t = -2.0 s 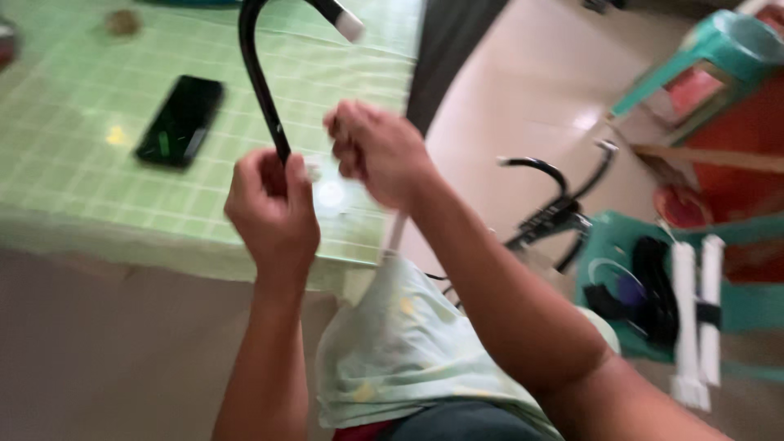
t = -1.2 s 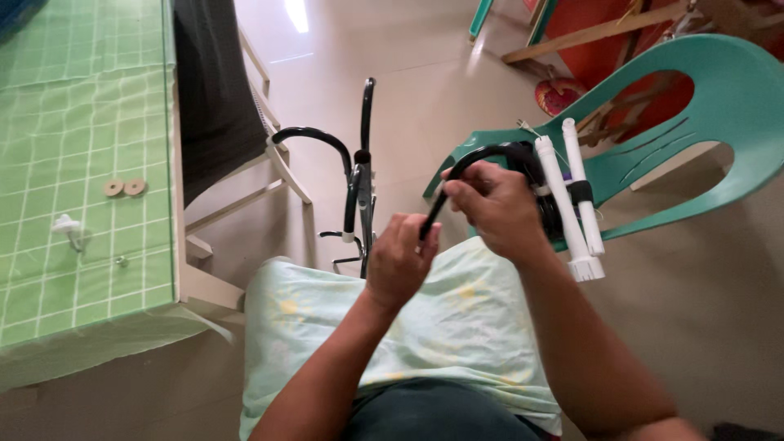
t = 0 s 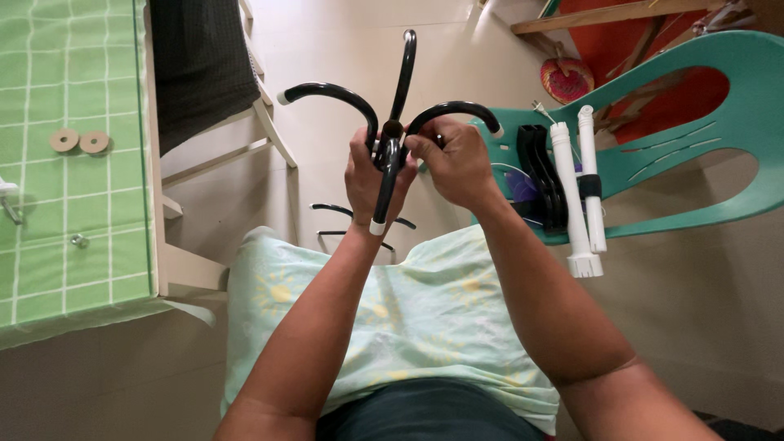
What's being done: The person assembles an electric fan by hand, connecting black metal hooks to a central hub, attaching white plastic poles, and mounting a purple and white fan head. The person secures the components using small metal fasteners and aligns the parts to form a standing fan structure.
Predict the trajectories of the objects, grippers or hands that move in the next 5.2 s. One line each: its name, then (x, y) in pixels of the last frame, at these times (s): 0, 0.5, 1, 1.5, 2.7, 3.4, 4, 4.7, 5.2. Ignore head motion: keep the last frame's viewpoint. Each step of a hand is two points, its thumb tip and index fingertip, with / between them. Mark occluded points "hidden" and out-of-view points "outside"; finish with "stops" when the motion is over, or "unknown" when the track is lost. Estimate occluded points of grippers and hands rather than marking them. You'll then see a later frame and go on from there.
left hand: (411, 155)/(371, 126) (413, 154)/(376, 128) (403, 144)/(368, 132) (413, 143)/(371, 135) (412, 144)/(368, 132) (412, 145)/(366, 131) (409, 143)/(367, 130) (396, 143)/(365, 127) (397, 145)/(366, 129)
right hand: (412, 138)/(410, 136) (408, 140)/(408, 137) (432, 149)/(426, 157) (411, 155)/(414, 147) (405, 150)/(407, 146) (400, 144)/(407, 150) (402, 147)/(408, 146) (437, 173)/(420, 162) (427, 158)/(419, 166)

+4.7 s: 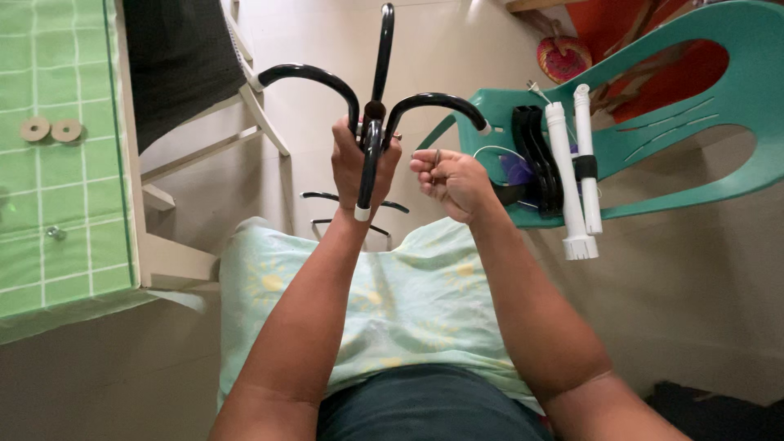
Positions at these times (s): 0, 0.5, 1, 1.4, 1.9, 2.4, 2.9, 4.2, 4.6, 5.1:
metal Allen key: (436, 159) (433, 148) (428, 135) (415, 143) (410, 148) (413, 136) (411, 155) (406, 141) (406, 135) (410, 148)
right hand: (433, 168)/(416, 157) (423, 153)/(414, 161) (416, 143)/(419, 139) (411, 143)/(417, 140) (408, 147)/(412, 147) (422, 120)/(410, 119) (401, 182)/(402, 186) (411, 132)/(418, 133) (410, 126)/(408, 128) (409, 160)/(416, 164)

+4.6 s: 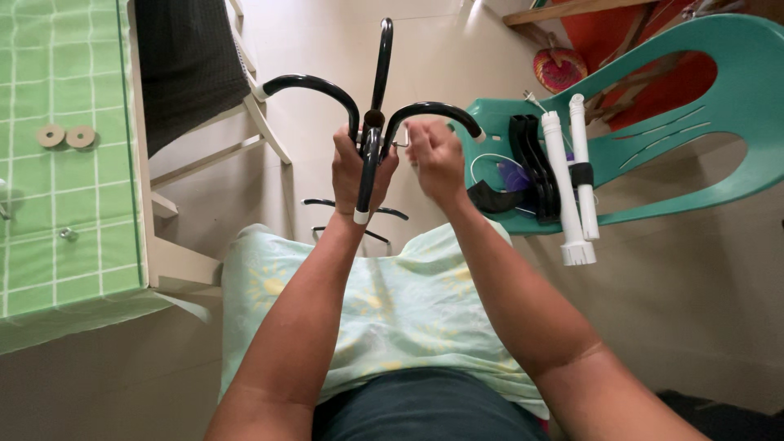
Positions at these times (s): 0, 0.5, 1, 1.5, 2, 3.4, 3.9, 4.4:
right hand: (411, 128)/(409, 130) (410, 162)/(417, 166) (412, 138)/(406, 135) (406, 173)/(411, 157) (407, 119)/(401, 132) (409, 110)/(411, 109) (409, 123)/(403, 133) (396, 139)/(401, 149)

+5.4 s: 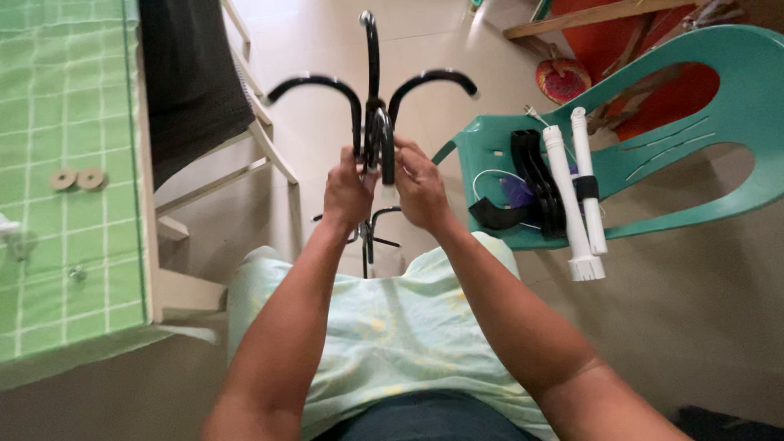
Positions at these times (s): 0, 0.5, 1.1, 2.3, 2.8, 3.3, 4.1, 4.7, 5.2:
black curved hook with white tip: (416, 80) outside outside outside stops
black metal coat rack: (371, 159) (395, 101) (373, 92) (366, 98) stops
white pole with flared end: (568, 202) (568, 202) (568, 202) (568, 202) (568, 202) (568, 202) (551, 193) (624, 166) (461, 219)
white pole with black collar: (587, 181) (587, 181) (587, 181) (587, 181) (587, 181) (577, 190) (566, 190) (654, 155) (500, 155)
left hand: (376, 169)/(362, 152) (395, 98)/(386, 83) (373, 89)/(346, 64) (16, 282)/(9, 287) (52, 302)/(39, 300) unknown
right hand: (394, 161)/(385, 165) (432, 114)/(423, 121) (539, 192)/(531, 181) (86, 315)/(87, 292) (359, 211)/(361, 204) (576, 222)/(589, 210) (537, 254)/(562, 227) (550, 254)/(609, 234) (486, 250)/(497, 231)

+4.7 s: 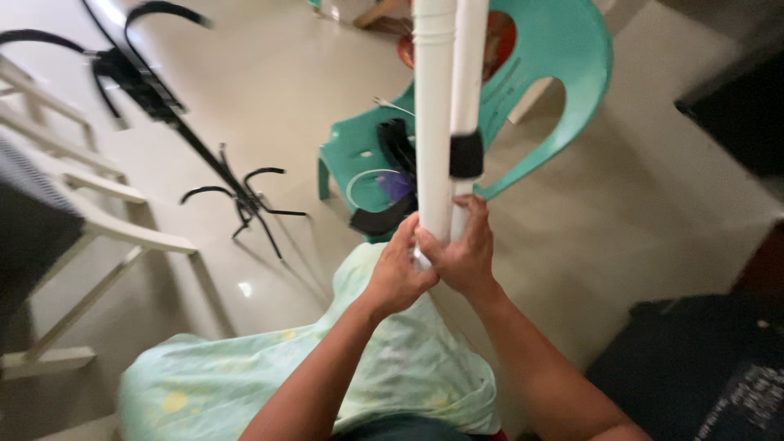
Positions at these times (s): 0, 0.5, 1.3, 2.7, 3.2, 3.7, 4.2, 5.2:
white pole with flared end: (434, 135) (298, 246) (253, 301) (278, 326) (212, 392) (228, 389) (230, 397) (226, 407)
white pole with black collar: (467, 110) (320, 166) outside (247, 72) (217, 55) (258, 84) (288, 108) (273, 113)
left hand: (440, 269)/(422, 211) (321, 329)/(302, 270) (292, 354)/(284, 323) (298, 383)/(291, 350) (256, 233)/(236, 197) (291, 235)/(285, 228) (313, 265)/(297, 257) (310, 274)/(304, 273)
right hand: (421, 233)/(460, 197) (343, 260)/(355, 235) (248, 65)/(252, 39) (250, 198)/(221, 153) (240, 190)/(201, 159) outside (267, 41)/(253, 40) (263, 101)/(235, 86)

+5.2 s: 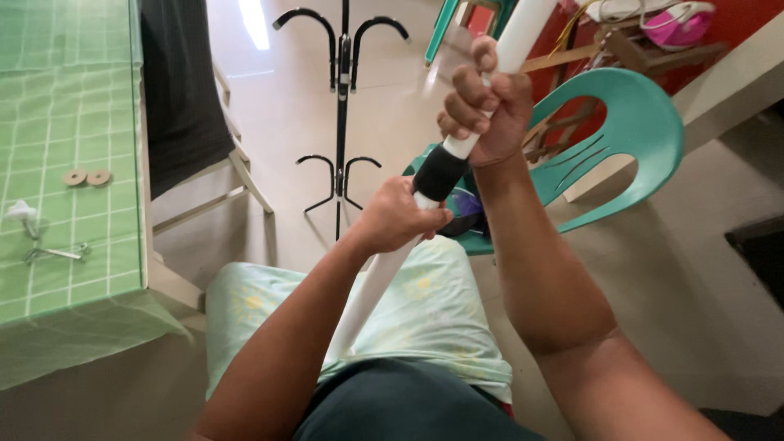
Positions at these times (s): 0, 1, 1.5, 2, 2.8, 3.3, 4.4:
white pole with flared end: (377, 274) (354, 273) (347, 265) (361, 265) (362, 264) (357, 239) (374, 237)
white pole with black collar: (490, 88) (413, 94) (369, 97) (410, 90) (438, 83) (491, 75) (482, 65)
left hand: (446, 214)/(434, 215) (394, 225)/(391, 227) (377, 204)/(371, 204) (393, 232)/(387, 233) (400, 237)/(378, 214) (385, 243)/(366, 222) (385, 251)/(367, 229)
right hand: (500, 76)/(490, 62) (400, 196)/(381, 157) (425, 173)/(411, 155) (381, 168)/(379, 153) (390, 150)/(391, 153) (424, 123)/(422, 130) (468, 133)/(438, 107)

